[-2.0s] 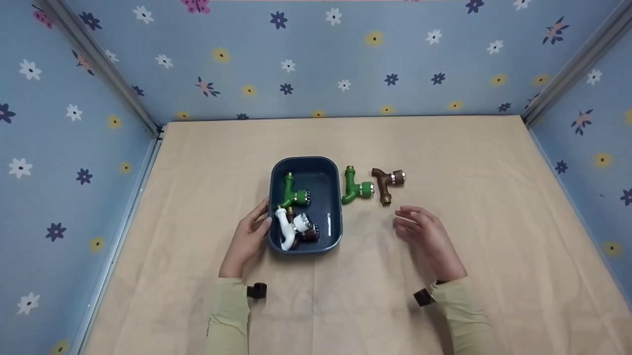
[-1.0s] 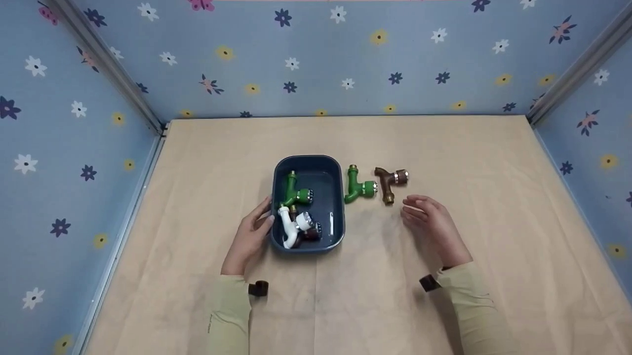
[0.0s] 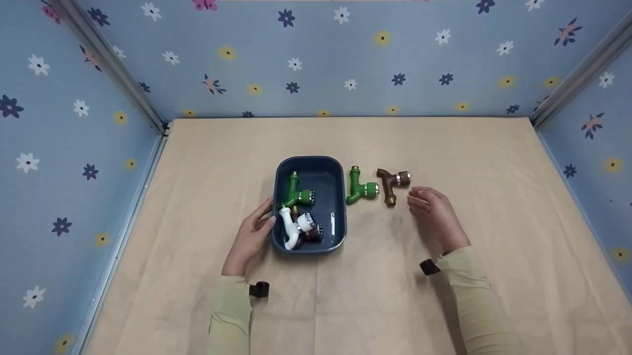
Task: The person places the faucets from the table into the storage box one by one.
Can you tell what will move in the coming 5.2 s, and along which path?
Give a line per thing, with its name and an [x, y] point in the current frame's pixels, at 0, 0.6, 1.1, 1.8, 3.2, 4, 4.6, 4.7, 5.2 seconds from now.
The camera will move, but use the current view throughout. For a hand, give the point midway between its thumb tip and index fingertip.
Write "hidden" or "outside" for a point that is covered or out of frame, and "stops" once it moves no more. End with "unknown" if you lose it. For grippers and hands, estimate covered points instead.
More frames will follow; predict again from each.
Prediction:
right hand: [409, 186] [411, 181] [411, 174] [406, 169] [404, 166] [398, 168] [400, 173] [400, 173] [400, 179]

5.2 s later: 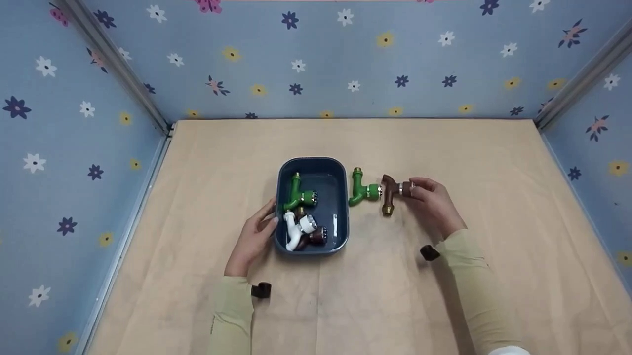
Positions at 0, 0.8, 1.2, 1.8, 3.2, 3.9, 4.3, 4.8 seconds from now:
brown faucet: [393, 190] [399, 202] [398, 208] [393, 209] [365, 202] [345, 201] [336, 198] [327, 196]
right hand: [403, 181] [408, 194] [409, 199] [404, 199] [375, 193] [354, 190] [346, 188] [338, 185]

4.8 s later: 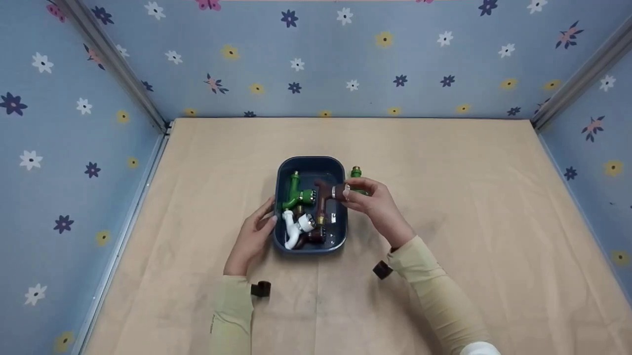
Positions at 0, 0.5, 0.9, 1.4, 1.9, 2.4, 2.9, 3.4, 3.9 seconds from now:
brown faucet: [326, 194] [319, 192] [312, 191] [305, 191] [303, 193] [298, 197] [294, 199] stops
right hand: [337, 184] [329, 181] [323, 180] [315, 180] [312, 182] [304, 187] [301, 188] [299, 187] [306, 180]

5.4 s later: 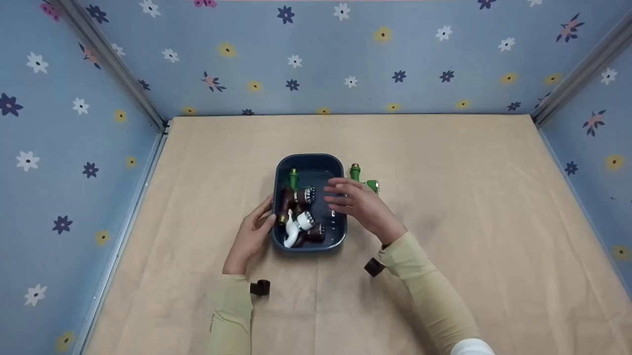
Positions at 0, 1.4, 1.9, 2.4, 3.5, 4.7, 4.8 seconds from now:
right hand: [325, 179] [376, 184] [384, 184] [384, 178] [378, 174] [369, 180] [368, 181]

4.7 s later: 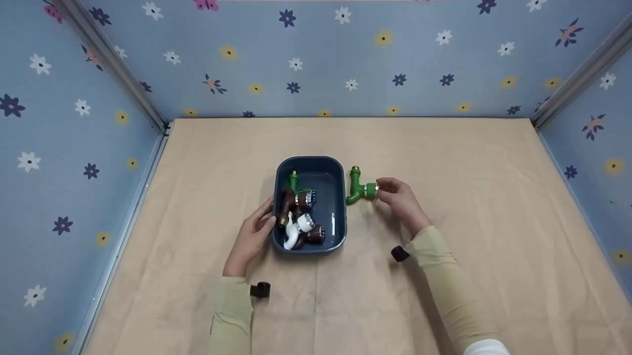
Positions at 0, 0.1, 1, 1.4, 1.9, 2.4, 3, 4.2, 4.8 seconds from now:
green faucet: [358, 189] [358, 189] [358, 190] [360, 191] [363, 191] [365, 193] [372, 197] [384, 198] [374, 195]
right hand: [369, 183] [368, 183] [366, 185] [368, 184] [372, 185] [374, 187] [381, 190] [394, 192] [385, 188]

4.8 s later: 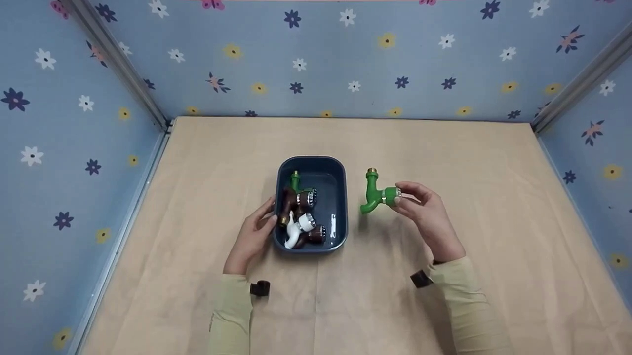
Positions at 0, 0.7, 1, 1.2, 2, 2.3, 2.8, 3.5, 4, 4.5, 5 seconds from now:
green faucet: [376, 195] [357, 202] [351, 203] [345, 204] [337, 205] [335, 205] [331, 205] [329, 205] stops
right hand: [386, 189] [369, 194] [362, 195] [356, 194] [346, 196] [342, 196] [336, 193] [332, 194] [329, 191] [326, 190] [322, 192]

